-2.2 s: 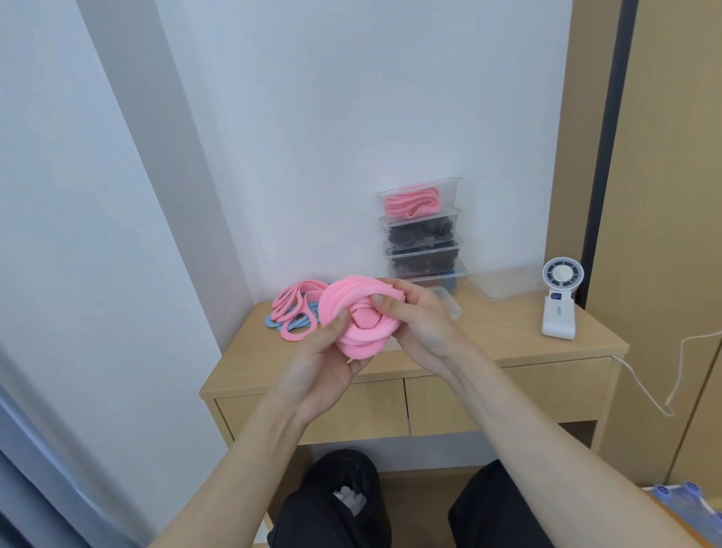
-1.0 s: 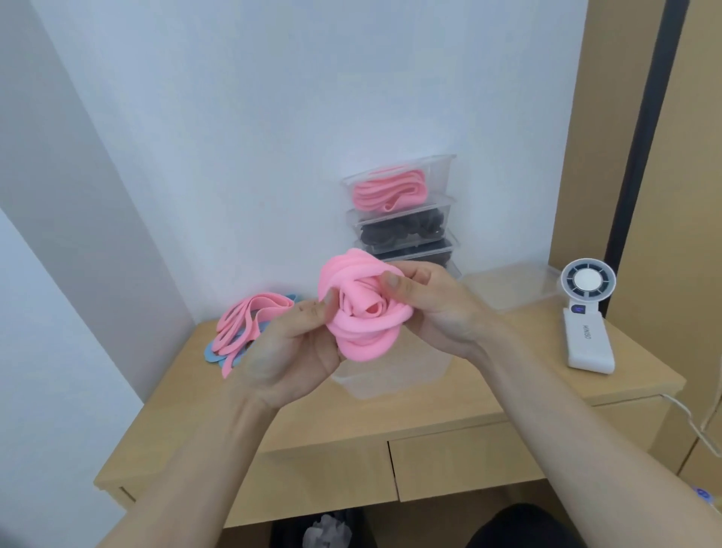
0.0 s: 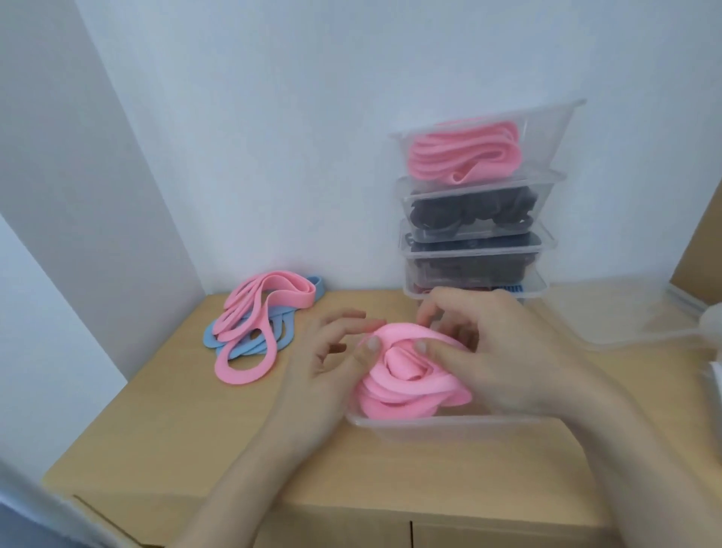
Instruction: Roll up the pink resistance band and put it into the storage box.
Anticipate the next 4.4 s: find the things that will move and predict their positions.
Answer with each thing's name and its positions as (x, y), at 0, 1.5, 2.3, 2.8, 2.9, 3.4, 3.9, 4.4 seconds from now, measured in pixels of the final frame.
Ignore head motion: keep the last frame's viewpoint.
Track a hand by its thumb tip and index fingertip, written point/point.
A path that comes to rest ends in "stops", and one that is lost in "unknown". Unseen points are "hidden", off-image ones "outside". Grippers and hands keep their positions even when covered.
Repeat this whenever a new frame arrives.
pink resistance band: (407, 372) (415, 388) stops
clear plastic lid: (620, 311) (620, 311) (620, 307) (620, 294) (624, 287) (615, 265) (660, 238) outside
clear plastic lids: (620, 316) (620, 316) (620, 316) (620, 304) (620, 298) (605, 290) (624, 313) (624, 313)
left hand: (382, 345)/(389, 329) (381, 367)/(393, 350) (380, 367)/(392, 351) stops
right hand: (417, 345)/(426, 343) (584, 330)/(581, 319) (602, 328)/(605, 308) (600, 314)/(604, 306) (611, 308)/(614, 305) (578, 283)/(612, 295) (664, 251)/(680, 268) outside

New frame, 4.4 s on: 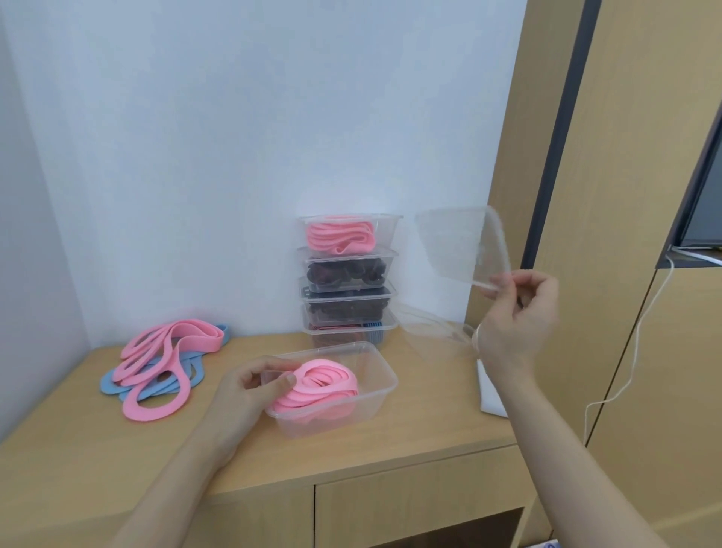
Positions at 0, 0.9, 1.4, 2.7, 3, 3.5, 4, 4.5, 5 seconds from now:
clear plastic lid: (464, 249) (331, 366) (323, 372) (325, 372) stops
left hand: (294, 377)/(302, 367) (264, 368)/(294, 368) (261, 366)/(275, 341) (303, 388)/(290, 345) (303, 387)/(291, 349) (310, 407)/(285, 347) (313, 415)/(282, 346) (313, 423)/(283, 340) (312, 422)/(272, 343)
right hand: (512, 276)/(510, 279) (397, 364)/(391, 350) (390, 370)/(380, 361) (375, 370)/(356, 357) (361, 364)/(351, 344) (364, 381)/(352, 343) (363, 399)/(350, 344) (363, 382)/(360, 346) (364, 399)/(351, 351)

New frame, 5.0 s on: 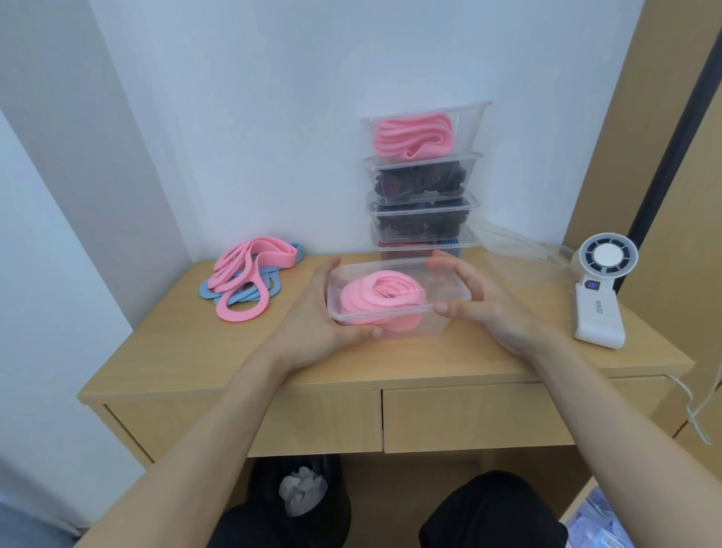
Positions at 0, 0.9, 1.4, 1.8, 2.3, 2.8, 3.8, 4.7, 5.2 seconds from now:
pink resistance band: (382, 299) (382, 299) (382, 287) (388, 260) (386, 259) (385, 230) (417, 75) (425, 89) (425, 89)
clear plastic storage box: (397, 299) (392, 298) (392, 291) (398, 263) (394, 256) (399, 224) (429, 76) (439, 89) (439, 89)
clear plastic lid: (397, 287) (394, 286) (395, 274) (401, 240) (397, 234) (401, 199) (430, 52) (443, 63) (443, 63)
left hand: (379, 333)/(339, 257) (374, 332)/(334, 259) (373, 332)/(325, 255) (376, 333)/(342, 255) (369, 274)/(347, 236) (373, 269)/(305, 169) (400, 108)/(376, 45) (342, 138)/(296, 82) (199, 299)/(198, 276)
right hand: (434, 313)/(422, 267) (424, 306)/(425, 265) (418, 286)/(421, 247) (423, 243)/(428, 222) (429, 229)/(430, 225) (448, 189)/(432, 191) (478, 84)/(488, 22) (463, 73)/(458, 34) (246, 276)/(241, 266)

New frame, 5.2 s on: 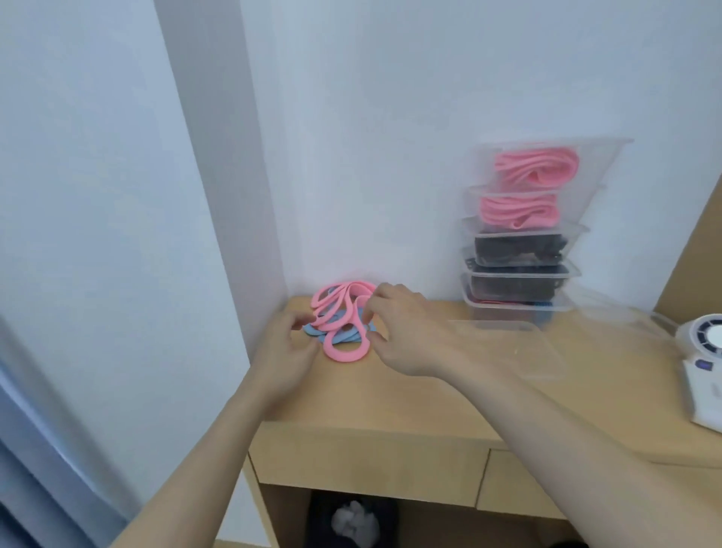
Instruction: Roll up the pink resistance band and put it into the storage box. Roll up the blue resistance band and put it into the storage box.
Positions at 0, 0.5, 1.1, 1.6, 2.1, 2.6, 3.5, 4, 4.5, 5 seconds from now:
pink resistance band: (344, 315) (350, 311) (346, 296) (360, 291) (366, 283) (353, 256) (380, 292) (432, 317) (465, 268) (504, 234)
left hand: (317, 339)/(320, 320) (342, 331)/(330, 316) (317, 298)/(316, 296) (295, 251)/(308, 254) (271, 197)/(287, 198) (290, 146)/(303, 113) outside/(393, 4) (462, 18)/outside (526, 284)/(496, 233) (483, 420)/(463, 393)
right hand: (369, 327)/(363, 316) (358, 350)/(354, 341) (359, 307)/(368, 307) (424, 252)/(421, 260) (454, 230)/(448, 246) (443, 162)/(439, 170) outside/(425, 40) outside outside outside

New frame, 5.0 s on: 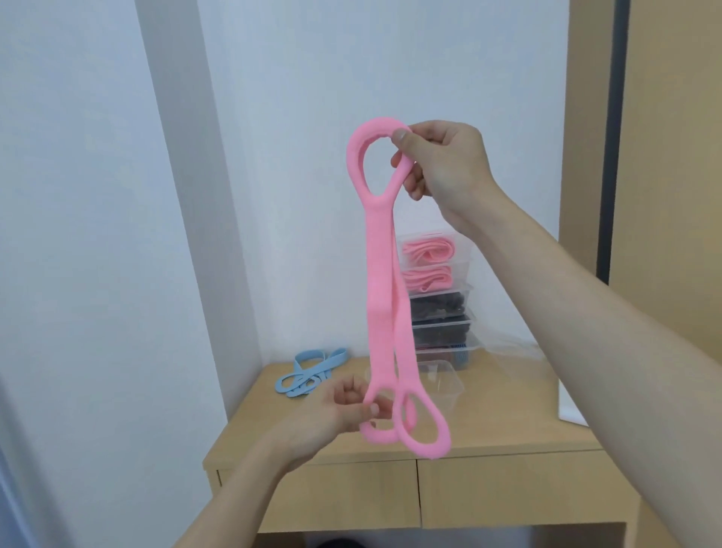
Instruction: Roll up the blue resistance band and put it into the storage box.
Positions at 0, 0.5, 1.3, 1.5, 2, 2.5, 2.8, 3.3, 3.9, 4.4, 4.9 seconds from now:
pink resistance band: (387, 294) (375, 305) (407, 284) (407, 285) (406, 291) (398, 298) (388, 339) (391, 348) (382, 337) (386, 350) (390, 350)
left hand: (379, 411)/(374, 401) (348, 421)/(341, 424) (416, 433)/(416, 405) (408, 426)/(381, 412) (400, 390)/(426, 419) (364, 302)/(372, 302) (372, 313)/(385, 282) (375, 312)/(391, 290) (369, 294)/(368, 268) (379, 305)/(386, 302) (375, 296)/(384, 295)
right hand: (398, 138)/(395, 148) (400, 147)/(399, 156) (422, 139)/(417, 148) (420, 144)/(415, 154) (409, 152)/(400, 161) (417, 205)/(408, 212) (403, 270)/(397, 276) (407, 276)/(398, 279) (397, 289)/(399, 270) (397, 303)/(392, 299) (406, 411)/(399, 381)

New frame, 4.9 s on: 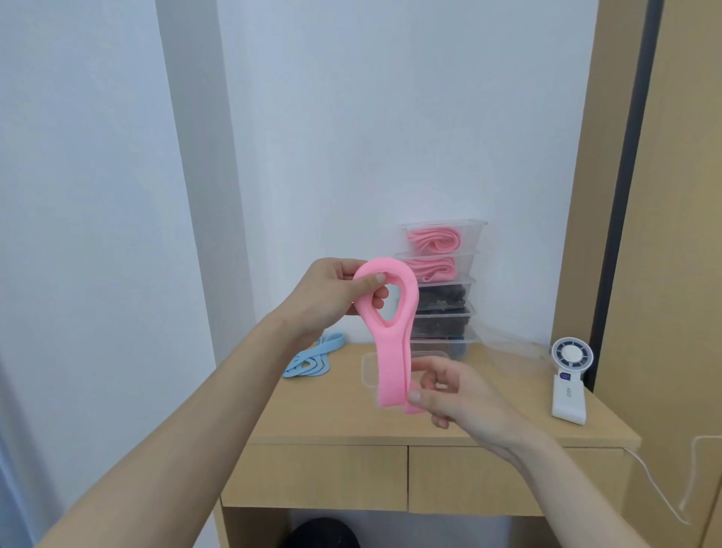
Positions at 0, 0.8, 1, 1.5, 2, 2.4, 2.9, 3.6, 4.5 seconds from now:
pink resistance band: (391, 336) (404, 357) (409, 368) (415, 380) (421, 382) (423, 382) (425, 381) (419, 337) (398, 376)
left hand: (380, 280)/(389, 280) (388, 334)/(392, 345) (395, 351)/(404, 360) (405, 370)/(408, 369) (410, 366)/(415, 368) (416, 382)/(428, 387) (413, 379)/(427, 383) (406, 335)/(402, 326) (371, 373)/(369, 362)
right hand: (404, 397)/(398, 368) (403, 395)/(405, 372) (405, 394)/(413, 373) (416, 387)/(421, 365) (421, 385)/(411, 373) (427, 371)/(412, 367) (430, 371)/(409, 368) (442, 334)/(433, 323) (417, 371)/(403, 378)

